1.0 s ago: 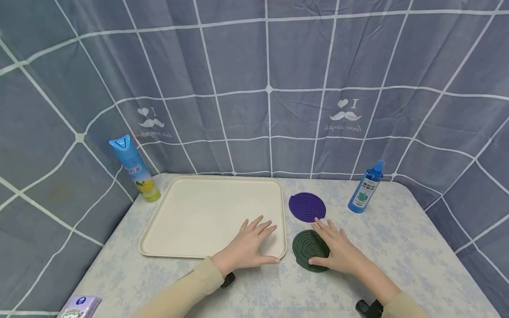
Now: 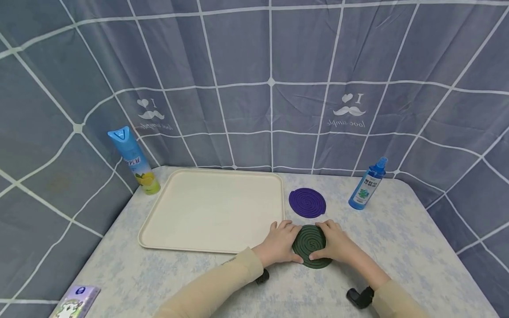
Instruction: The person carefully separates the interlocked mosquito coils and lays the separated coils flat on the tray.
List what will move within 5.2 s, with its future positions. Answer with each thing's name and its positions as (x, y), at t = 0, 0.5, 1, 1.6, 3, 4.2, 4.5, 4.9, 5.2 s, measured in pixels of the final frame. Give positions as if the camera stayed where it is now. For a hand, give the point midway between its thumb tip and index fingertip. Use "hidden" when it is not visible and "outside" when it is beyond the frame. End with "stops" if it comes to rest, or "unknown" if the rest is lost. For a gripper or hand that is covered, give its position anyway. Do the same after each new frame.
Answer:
green spiral mosquito coil: (312, 246) (314, 246) (302, 225) (277, 219) (274, 232) (274, 240) (273, 239) (272, 236) (268, 231)
green spiral mosquito coil: (312, 246) (314, 246) (302, 225) (277, 219) (276, 232) (276, 240) (275, 238) (274, 234) (270, 229)
left hand: (300, 246) (302, 244) (295, 224) (274, 215) (273, 234) (273, 237) (273, 234) (271, 230) (266, 223)
right hand: (310, 241) (312, 234) (304, 216) (285, 217) (283, 221) (279, 224) (279, 221) stops

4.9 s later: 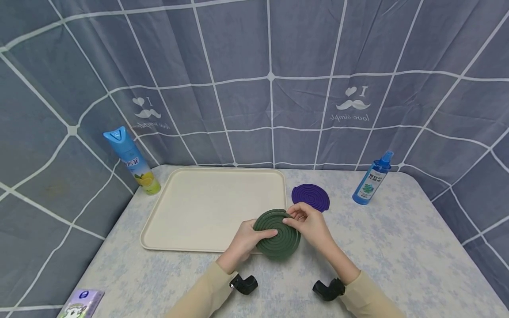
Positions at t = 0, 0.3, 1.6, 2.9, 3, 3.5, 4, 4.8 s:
green spiral mosquito coil: (276, 235) (272, 230) (275, 235) (274, 234) (273, 234) (272, 228) (269, 227) (274, 241)
right hand: (283, 220) (284, 218) (281, 219) (280, 219) (280, 219) (282, 215) (283, 218) (275, 226)

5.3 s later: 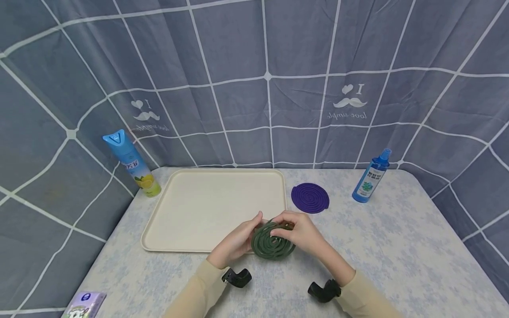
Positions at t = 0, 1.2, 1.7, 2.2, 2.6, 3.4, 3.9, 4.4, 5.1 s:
green spiral mosquito coil: (271, 241) (264, 238) (265, 237) (264, 236) (264, 236) (264, 237) (266, 231) (266, 234) (264, 235)
green spiral mosquito coil: (274, 239) (268, 241) (268, 239) (267, 236) (267, 234) (266, 235) (269, 228) (269, 232) (267, 236)
left hand: (267, 222) (263, 221) (261, 219) (257, 218) (254, 217) stops
right hand: (267, 230) (276, 238) (276, 234) (276, 233) (275, 231) (274, 231) (277, 224) (274, 226) (272, 228)

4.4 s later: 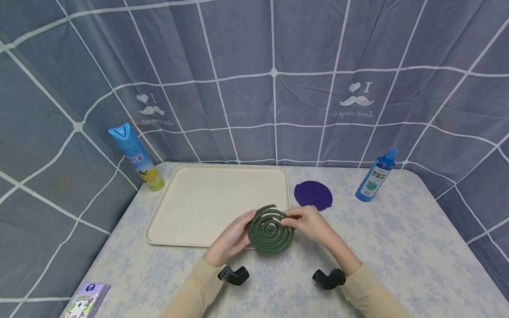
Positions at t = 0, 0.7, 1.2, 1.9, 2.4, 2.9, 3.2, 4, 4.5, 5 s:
green spiral mosquito coil: (269, 231) (267, 231) (263, 228) (232, 218) (223, 224) stops
green spiral mosquito coil: (272, 229) (270, 234) (271, 233) (275, 212) (275, 211) (273, 216) (268, 220) (265, 223) (264, 216) (264, 216)
left hand: (257, 212) (255, 213) (249, 212) (213, 212) (204, 212) (221, 223) (221, 225) (220, 223) (244, 201) (300, 196)
right hand: (278, 222) (275, 225) (276, 226) (282, 215) (282, 214) (278, 216) (275, 215) (272, 226) (305, 193) (324, 191)

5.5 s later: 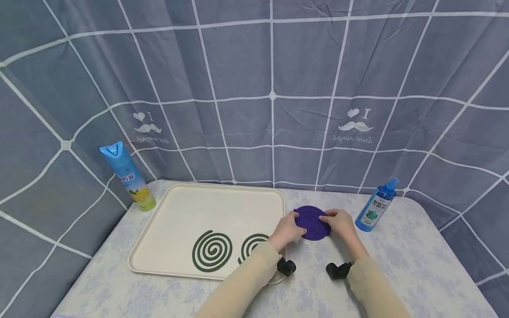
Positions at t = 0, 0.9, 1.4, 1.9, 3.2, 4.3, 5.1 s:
purple interlocked mosquito coil pair: (312, 223) (306, 216) (289, 221) (280, 232) (269, 233) (270, 240) (274, 249)
left hand: (299, 224) (298, 216) (284, 214) (278, 223) (267, 225) (265, 229) (272, 235)
right hand: (321, 217) (313, 212) (295, 219) (296, 221) (286, 234) stops

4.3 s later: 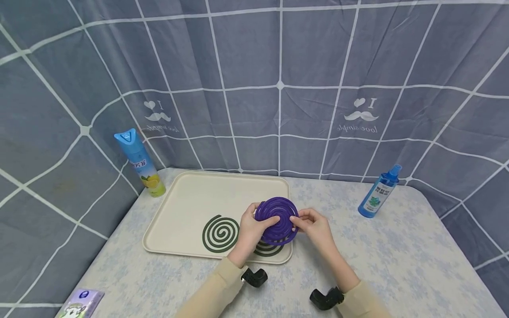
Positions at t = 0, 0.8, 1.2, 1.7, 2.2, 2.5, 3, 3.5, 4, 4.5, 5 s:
purple interlocked mosquito coil pair: (277, 222) (281, 230) (279, 226) (276, 224) (280, 238) (280, 236) (279, 232) (279, 232) (277, 229) (275, 242) (277, 242)
left hand: (272, 213) (278, 218) (275, 217) (274, 217) (279, 231) (279, 229) (276, 224) (276, 223) (272, 218) (275, 225) (275, 224)
right hand: (291, 218) (289, 218) (289, 217) (290, 220) (289, 226) (289, 226) (289, 224) (286, 221) (287, 224) (282, 236) (281, 233)

